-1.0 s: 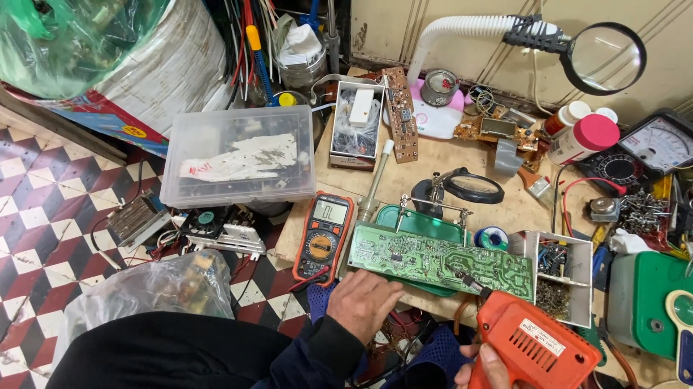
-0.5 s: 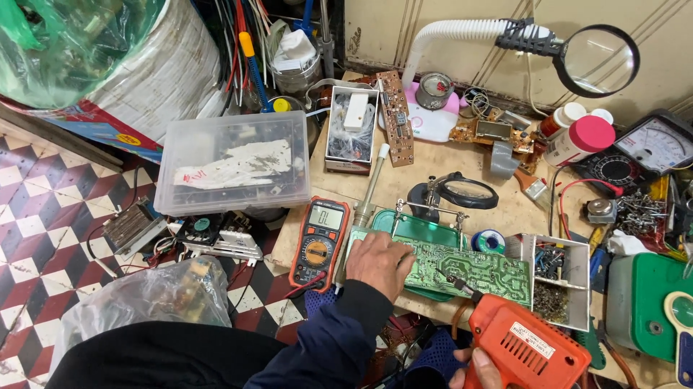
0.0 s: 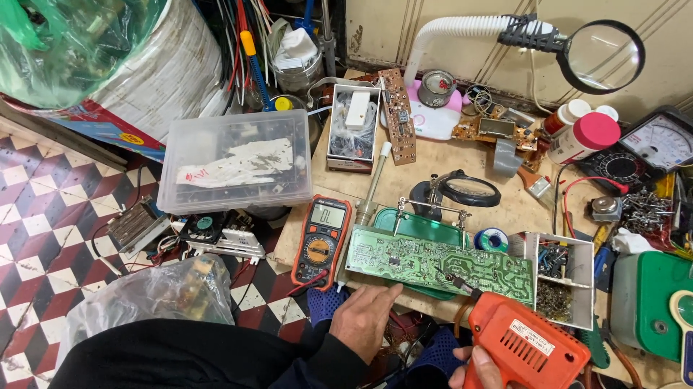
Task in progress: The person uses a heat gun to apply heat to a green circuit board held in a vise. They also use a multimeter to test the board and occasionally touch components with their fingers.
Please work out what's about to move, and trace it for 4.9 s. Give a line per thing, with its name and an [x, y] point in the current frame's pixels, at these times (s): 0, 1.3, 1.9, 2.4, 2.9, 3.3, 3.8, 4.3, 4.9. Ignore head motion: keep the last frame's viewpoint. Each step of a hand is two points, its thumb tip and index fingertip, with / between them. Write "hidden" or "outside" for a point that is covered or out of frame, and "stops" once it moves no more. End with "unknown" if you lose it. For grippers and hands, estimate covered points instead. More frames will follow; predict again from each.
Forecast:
orange soldering gun: [524, 344] [627, 356] [623, 348] [625, 362] [484, 341] [484, 331] [480, 332] [479, 329] [490, 332]
left hand: [388, 300]/[398, 282] [405, 302]/[410, 282] [391, 296]/[388, 291] [397, 286]/[392, 306] [391, 283]/[386, 300] [394, 286]/[385, 303] [395, 284]/[386, 302] [397, 287]/[391, 302] [421, 312]/[405, 323]
right hand: [476, 346]/[457, 352] [577, 354]/[561, 380] [574, 346]/[559, 366] [567, 349]/[552, 353] [441, 347]/[481, 315] [442, 336]/[475, 305] [441, 340]/[460, 321] [439, 336]/[439, 337] [448, 335]/[442, 338]

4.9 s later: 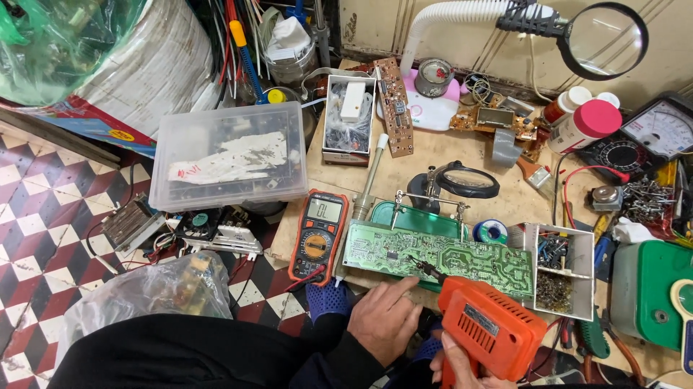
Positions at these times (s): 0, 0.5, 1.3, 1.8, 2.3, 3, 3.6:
orange soldering gun: [489, 325] [482, 325] stops
left hand: [419, 306]/[403, 318] [405, 288]/[399, 297] [404, 288]/[392, 303] stops

